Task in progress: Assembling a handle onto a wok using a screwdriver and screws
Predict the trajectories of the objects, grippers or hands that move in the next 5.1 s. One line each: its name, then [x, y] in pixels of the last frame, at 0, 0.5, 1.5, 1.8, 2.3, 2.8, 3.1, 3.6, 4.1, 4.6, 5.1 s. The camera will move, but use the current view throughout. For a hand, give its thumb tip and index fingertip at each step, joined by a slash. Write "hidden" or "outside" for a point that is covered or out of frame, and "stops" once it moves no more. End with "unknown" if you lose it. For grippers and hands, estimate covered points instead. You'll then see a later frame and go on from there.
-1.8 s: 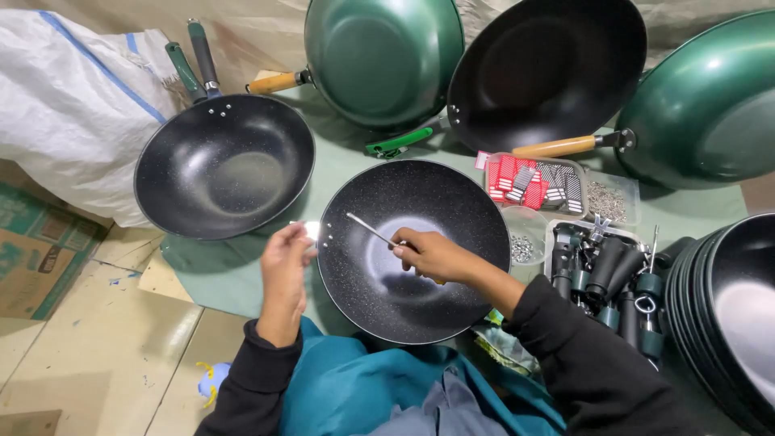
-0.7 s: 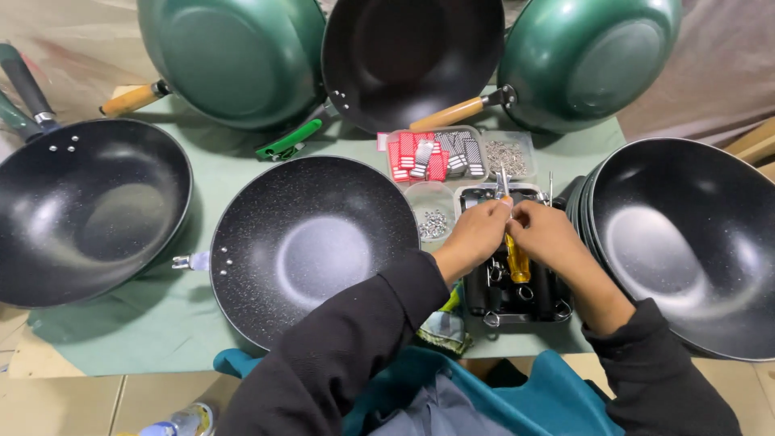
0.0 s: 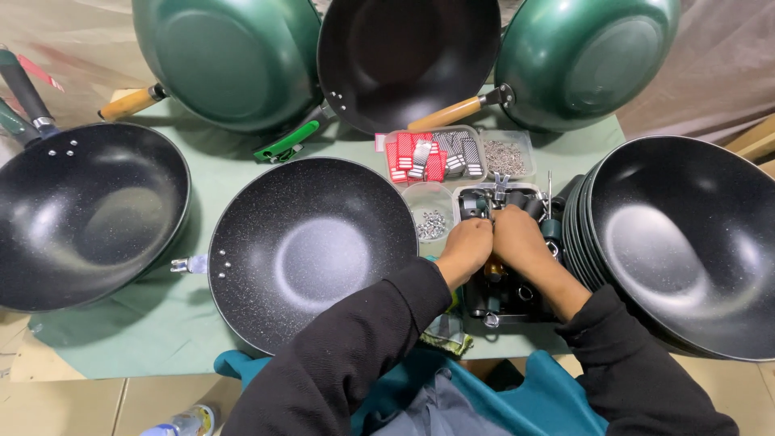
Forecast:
black speckled wok with a metal handle bracket: [315, 257] [315, 257] [315, 257] [315, 257] [315, 257] [322, 255] [319, 257] [312, 266] [322, 262] [350, 254] [339, 237]
yellow-handled screwdriver: [494, 254] [493, 264] [445, 245] stops
left hand: [487, 220]/[490, 232] [486, 222]/[489, 232] [363, 221]/[366, 203] [251, 238]/[251, 214] [195, 276]/[179, 270] [249, 308]/[220, 287] [251, 317]/[247, 304] [231, 307]/[236, 289] [214, 251]/[210, 243] [282, 165]/[282, 154] [355, 134]/[360, 131]
right hand: [487, 229]/[494, 228] [489, 230]/[494, 239] [363, 220]/[359, 209] [263, 231]/[258, 219] [210, 239]/[193, 227] [239, 226]/[224, 216] [235, 226]/[223, 216] [260, 179]/[256, 171] [336, 150]/[341, 149] [433, 188]/[440, 190] [434, 255]/[433, 246]

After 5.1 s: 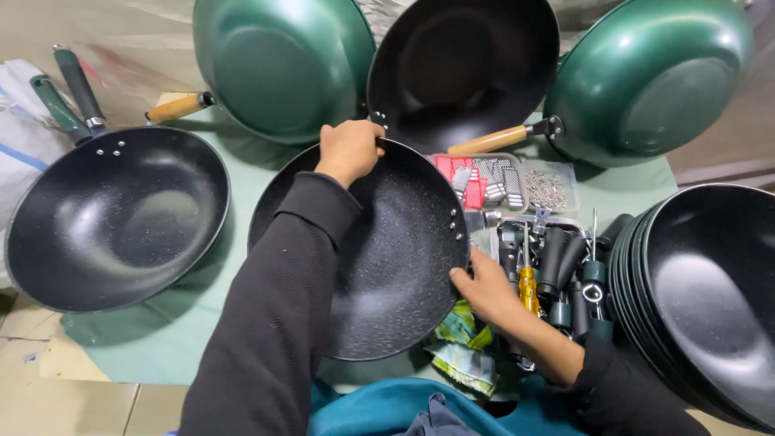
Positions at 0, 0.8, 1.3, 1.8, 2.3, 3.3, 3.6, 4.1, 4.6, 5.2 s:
black speckled wok with a metal handle bracket: [360, 248] [340, 241] stops
black tubular wok handle: [552, 260] [552, 260] [552, 260] [552, 260] [552, 260] [535, 257] [536, 243] [508, 202] [501, 196] [473, 219]
left hand: [380, 149]/[384, 145] [385, 170]/[385, 165] [382, 171]/[384, 166] [407, 177]/[413, 165] [504, 202]/[513, 198] [531, 268]/[530, 260] [531, 240]/[540, 224] [510, 229]/[522, 210] [511, 221]/[520, 203] [470, 171]/[471, 176]
right hand: [451, 271]/[450, 261] [413, 287]/[415, 282] [411, 286]/[410, 286] [444, 272]/[439, 260] [527, 207]/[524, 203] [546, 258]/[528, 246] [559, 236]/[540, 220] [508, 214]/[505, 191] [507, 206]/[503, 185] [480, 190]/[476, 175]

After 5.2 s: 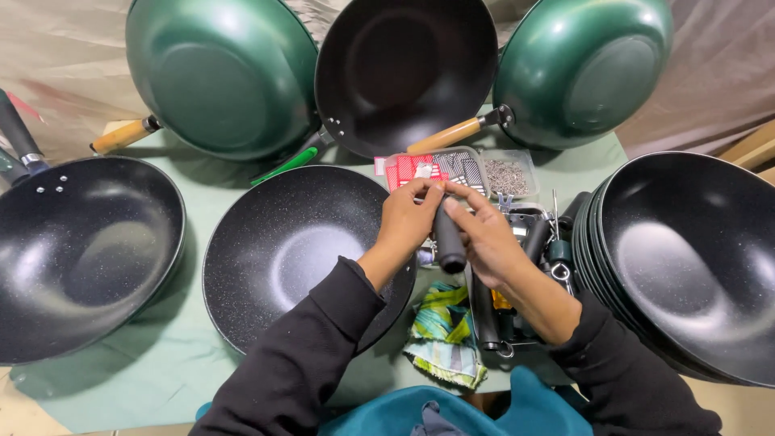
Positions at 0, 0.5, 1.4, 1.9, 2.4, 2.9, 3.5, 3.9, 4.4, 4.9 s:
black tubular wok handle: [448, 233] [448, 222] [447, 231] [456, 201] [457, 199] [451, 208] [454, 227] [452, 228] [459, 224] [451, 229]
left hand: [439, 184]/[442, 189] [438, 193]/[444, 202] [435, 178]/[439, 182] [462, 189]/[447, 164] [459, 190]/[447, 170] [449, 194]/[439, 172] [438, 275]/[438, 247] [436, 270]/[434, 252] [434, 267]/[430, 248] [426, 268]/[428, 242]
right hand: [451, 203]/[447, 187] [452, 196]/[440, 190] [446, 205]/[443, 184] [440, 210]/[462, 177] [446, 208]/[458, 185] [452, 237]/[445, 211] [446, 256]/[449, 244] [445, 256]/[450, 245] [450, 255]/[452, 243] [438, 259]/[447, 245]

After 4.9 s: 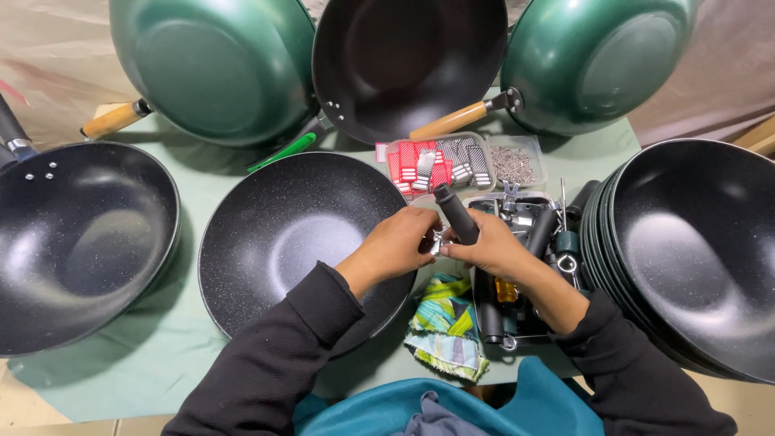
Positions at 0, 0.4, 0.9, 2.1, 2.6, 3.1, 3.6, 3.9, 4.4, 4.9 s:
left hand: [431, 257]/[433, 230] [430, 257]/[434, 231] [430, 257]/[435, 228] [430, 257]/[429, 241] [431, 256]/[432, 240] [431, 254]/[428, 239] [428, 247]/[428, 237] [428, 245]/[428, 238] [426, 242]/[427, 235] [436, 258]/[433, 234]

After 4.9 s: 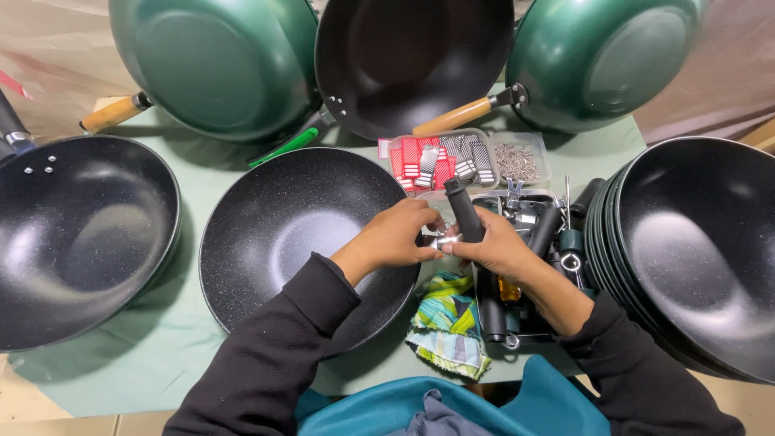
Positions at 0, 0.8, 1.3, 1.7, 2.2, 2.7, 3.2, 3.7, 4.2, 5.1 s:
black tubular wok handle: [465, 212] [476, 201] [493, 195] [499, 205] [487, 231] [492, 225] [488, 240] [486, 242] [481, 244] [476, 244]
right hand: [446, 247]/[455, 230] [457, 239]/[464, 226] [479, 210]/[483, 193] [474, 213]/[483, 193] [486, 250]/[482, 221] [474, 238]/[475, 213] [499, 251]/[489, 229] [488, 257]/[482, 233] [481, 257]/[476, 230] [472, 258]/[469, 234]

